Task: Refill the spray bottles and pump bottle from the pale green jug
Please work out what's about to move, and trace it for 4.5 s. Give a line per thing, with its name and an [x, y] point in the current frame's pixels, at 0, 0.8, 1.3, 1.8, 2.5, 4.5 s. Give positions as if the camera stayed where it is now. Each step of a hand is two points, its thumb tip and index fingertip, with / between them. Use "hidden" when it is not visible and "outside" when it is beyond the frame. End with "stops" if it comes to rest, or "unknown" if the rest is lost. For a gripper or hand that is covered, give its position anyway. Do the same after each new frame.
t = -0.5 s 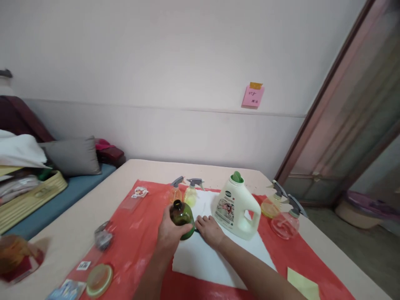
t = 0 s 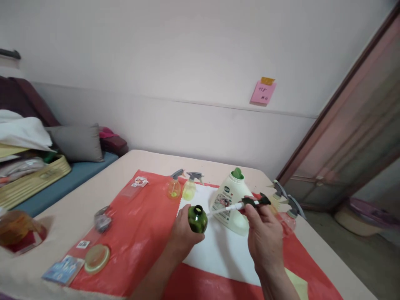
dark green pump bottle: [198, 220] [208, 234] [205, 234] [206, 234] [208, 235] hidden
black pump head with tube: [253, 203] [223, 219] [227, 219] [224, 217] [229, 220] hidden
left hand: [199, 236]/[190, 206] [209, 245]/[207, 220] [215, 240]/[206, 217] [217, 243]/[206, 216] [221, 244]/[212, 218] [201, 232]/[190, 207]
right hand: [245, 204]/[244, 199] [214, 223]/[217, 217] [213, 223]/[218, 218] [213, 228]/[225, 220] [214, 231]/[221, 219] unknown

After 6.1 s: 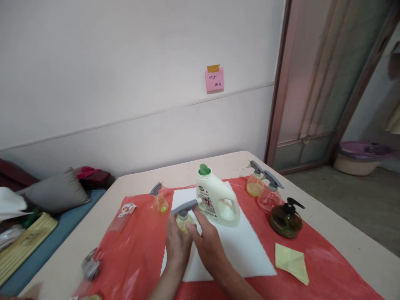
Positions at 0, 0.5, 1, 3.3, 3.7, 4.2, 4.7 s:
pale green detergent jug: [215, 197] [215, 197] [215, 197] [219, 217] [228, 221] [234, 220] [233, 220]
yellow ribbed spray bottle: [184, 223] [202, 290] [134, 238] [172, 243] [176, 245] [182, 246] [178, 248]
gray spray head with pale green nozzle: [186, 208] [181, 235] [213, 227] [161, 223] stops
left hand: [189, 222]/[179, 211] outside/[211, 273] [130, 223]/[129, 223] [175, 256]/[169, 233] [177, 260]/[173, 234] [183, 263]/[180, 237] [177, 266]/[177, 239]
right hand: [188, 224]/[186, 213] [188, 265]/[186, 264] [206, 240]/[203, 213] [207, 235]/[213, 198] [212, 234]/[208, 205] [219, 228]/[207, 206] [217, 230]/[207, 206]

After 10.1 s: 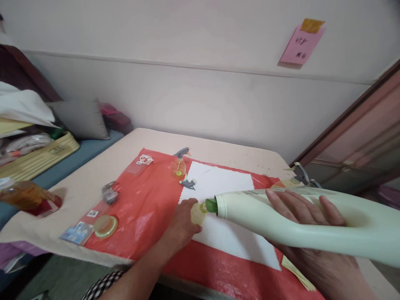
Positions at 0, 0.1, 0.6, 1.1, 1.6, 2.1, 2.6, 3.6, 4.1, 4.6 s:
pale green detergent jug: [305, 220] [305, 220] [305, 220] [305, 220] [305, 220] [305, 220] [305, 221] [303, 214] [246, 180] [238, 172]
yellow ribbed spray bottle: [198, 213] [198, 213] [198, 213] [198, 214] [199, 214] [198, 214] [199, 214] [196, 211] [188, 198] [180, 192]
left hand: [197, 228]/[197, 202] [197, 228]/[197, 202] [197, 228]/[196, 202] [197, 229]/[197, 202] [198, 228]/[197, 202] [198, 229]/[196, 202] [197, 229]/[196, 203] [198, 223]/[199, 202] [196, 200]/[188, 186] [188, 190]/[179, 179]
right hand: [267, 218]/[269, 192] [267, 218]/[270, 193] [268, 218]/[270, 193] [267, 218]/[270, 193] [268, 218]/[270, 193] [269, 217]/[270, 192] [270, 218]/[269, 192] [254, 217]/[268, 187] [244, 178]/[252, 172] [238, 184]/[242, 178]

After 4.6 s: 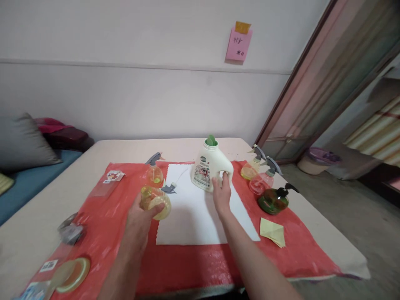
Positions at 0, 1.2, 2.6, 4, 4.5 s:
yellow ribbed spray bottle: [156, 203] [188, 210] [191, 210] [202, 214] [210, 225]
gray spray head with pale green nozzle: [169, 188] [249, 166] [208, 191] [204, 193] [211, 192]
left hand: [164, 199]/[154, 189] [190, 219]/[184, 197] [195, 214]/[190, 197] [206, 213]/[200, 201] [222, 226]/[210, 202]
right hand: [213, 177]/[216, 170] [235, 179]/[238, 170] [199, 203]/[204, 197] [207, 217]/[207, 191] [221, 230]/[213, 195]

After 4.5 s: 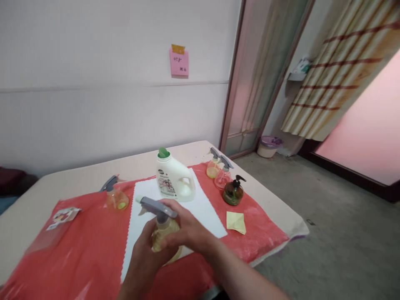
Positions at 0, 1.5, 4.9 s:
yellow ribbed spray bottle: [166, 242] [185, 226] [201, 174]
gray spray head with pale green nozzle: [157, 209] [210, 179] [203, 158]
gray spray head with pink nozzle: [110, 183] [110, 183] [169, 209]
left hand: [176, 238]/[168, 216] [165, 222]/[174, 217] unknown
right hand: [158, 247]/[158, 212] [195, 198]/[185, 197] [163, 222]/[160, 216]

